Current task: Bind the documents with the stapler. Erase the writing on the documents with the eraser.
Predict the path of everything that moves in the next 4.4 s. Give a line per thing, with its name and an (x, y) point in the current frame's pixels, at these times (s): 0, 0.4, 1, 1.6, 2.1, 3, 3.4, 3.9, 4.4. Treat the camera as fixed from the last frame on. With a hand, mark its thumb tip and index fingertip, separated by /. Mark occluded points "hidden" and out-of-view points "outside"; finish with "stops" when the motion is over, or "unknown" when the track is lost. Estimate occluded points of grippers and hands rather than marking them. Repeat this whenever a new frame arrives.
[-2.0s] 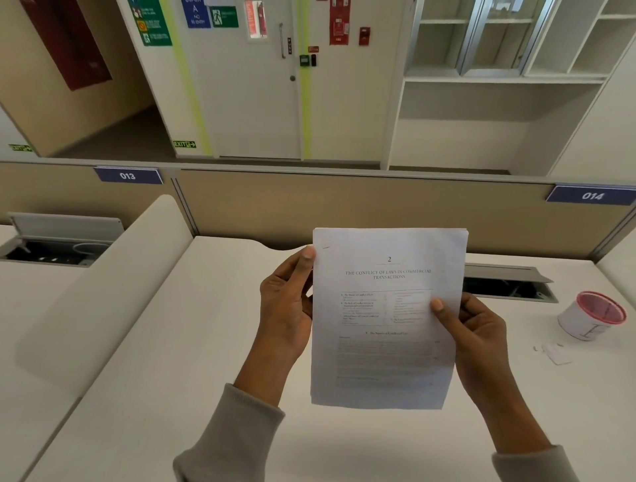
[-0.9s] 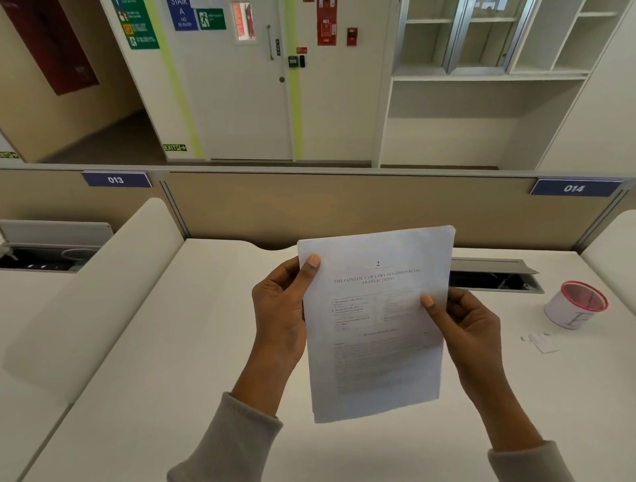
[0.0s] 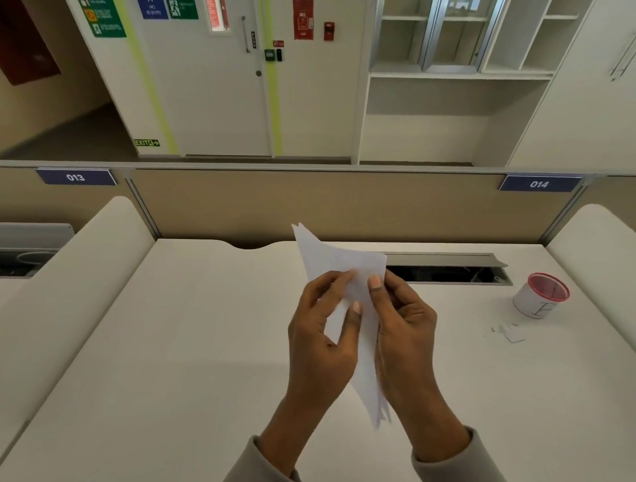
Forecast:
stack of white printed papers: (356, 313) (335, 323) (348, 314) (322, 334) (313, 376) (298, 376) stops
small pink and silver stapler: (398, 306) (398, 306) (398, 306) (398, 306) (398, 306) (395, 296) (394, 299) (397, 303) (395, 321)
left hand: (357, 303)/(345, 270) (292, 269)/(276, 251) (295, 293)/(296, 287) (294, 289)/(291, 281) (291, 344)/(291, 326) (370, 358)/(360, 336) (371, 371)/(371, 358) (385, 333)/(377, 328) (375, 343)/(377, 341)
right hand: (376, 285)/(370, 269) (400, 276)/(386, 268) (421, 269)/(407, 269) (370, 342)/(373, 330) (354, 380)/(361, 378) (391, 314)/(403, 314) (392, 319)/(398, 326) (389, 322)/(384, 329) (388, 336)/(418, 324)

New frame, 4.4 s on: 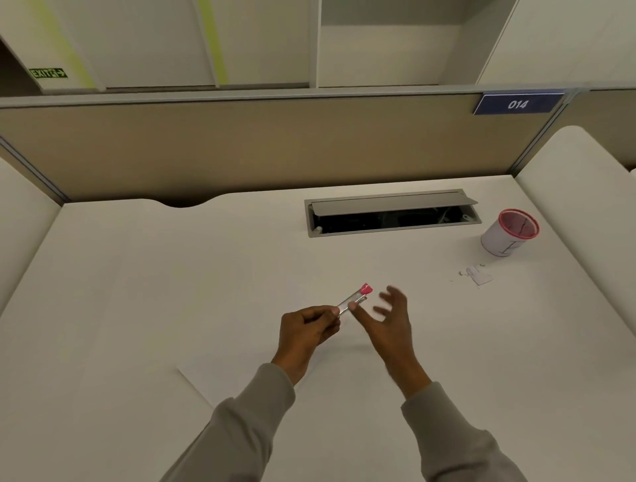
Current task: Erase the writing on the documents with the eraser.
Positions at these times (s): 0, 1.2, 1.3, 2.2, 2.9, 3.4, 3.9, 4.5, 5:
small pink and silver stapler: (353, 300) (361, 322) (358, 327) (335, 337) (332, 336) (330, 337) (333, 334) (339, 324) (332, 335)
left hand: (336, 313)/(338, 309) (328, 339)/(325, 318) (324, 344)/(320, 323) (320, 345)/(319, 316) stops
right hand: (350, 304)/(383, 284) (365, 326)/(358, 321) (363, 329)/(355, 324) (341, 334)/(333, 333) (333, 335)/(324, 332) (331, 335)/(321, 331) (326, 332)/(320, 328) (331, 323)/(330, 321) (328, 336)/(322, 330)

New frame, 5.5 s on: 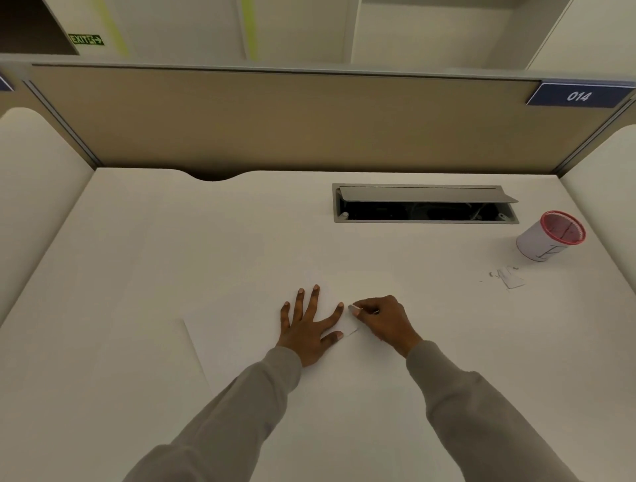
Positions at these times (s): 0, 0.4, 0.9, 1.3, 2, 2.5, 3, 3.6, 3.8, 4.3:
small pink and silver stapler: (366, 311) (358, 328) (354, 327) (355, 327) (356, 326) (357, 322) (355, 324) (358, 318) stops
right hand: (353, 308)/(352, 307) (360, 330)/(349, 322) (357, 330)/(346, 323) (355, 334)/(344, 324) (355, 329)/(344, 319) (348, 328)/(341, 322) (351, 324)/(341, 319) (352, 320)/(342, 311) (356, 320)/(349, 311) (355, 320)/(350, 312)

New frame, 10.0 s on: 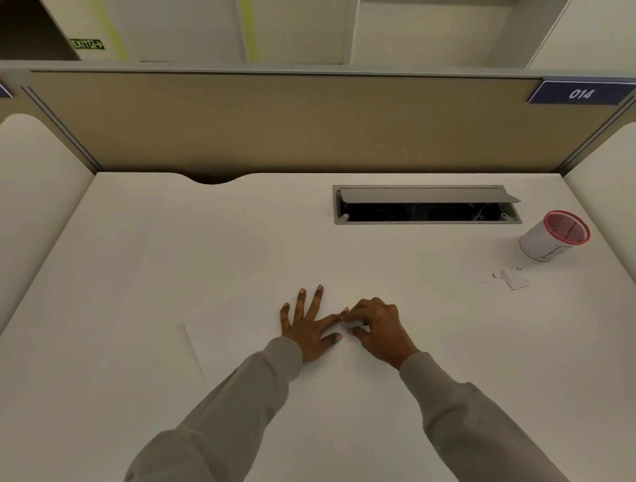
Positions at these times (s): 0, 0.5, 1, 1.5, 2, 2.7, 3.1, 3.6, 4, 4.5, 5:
right hand: (350, 328)/(341, 322) (352, 328)/(341, 324) (358, 324)/(347, 318) (356, 326)/(351, 319) (360, 327)/(353, 318) (359, 325)/(354, 315) (358, 328)/(348, 321) (355, 326)/(342, 322) (350, 325)/(338, 321) (350, 337)/(342, 336) (352, 328)/(342, 321)

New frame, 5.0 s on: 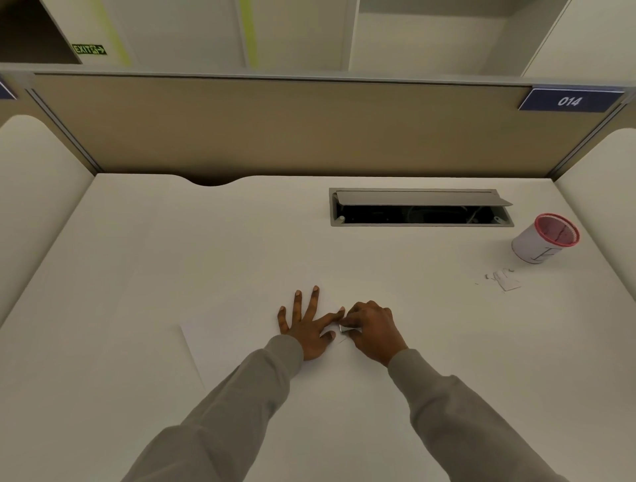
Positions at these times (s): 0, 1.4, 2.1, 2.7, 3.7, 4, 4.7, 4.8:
stack of white printed papers: (256, 340) (267, 338) (267, 374) (299, 397) stops
small pink and silver stapler: (352, 330) (369, 326) (362, 327) (342, 332) (323, 321) (324, 321) (339, 324) (335, 323)
left hand: (332, 331)/(341, 307) (337, 342)/(344, 297) (336, 327)/(315, 294) (319, 316)/(291, 297) (318, 348)/(314, 308) stops
right hand: (347, 327)/(337, 320) (362, 328)/(357, 318) (353, 330)/(352, 318) (334, 331)/(335, 323) (321, 316)/(322, 328) (322, 317)/(325, 324) (335, 308)/(334, 314) (327, 315)/(330, 318)

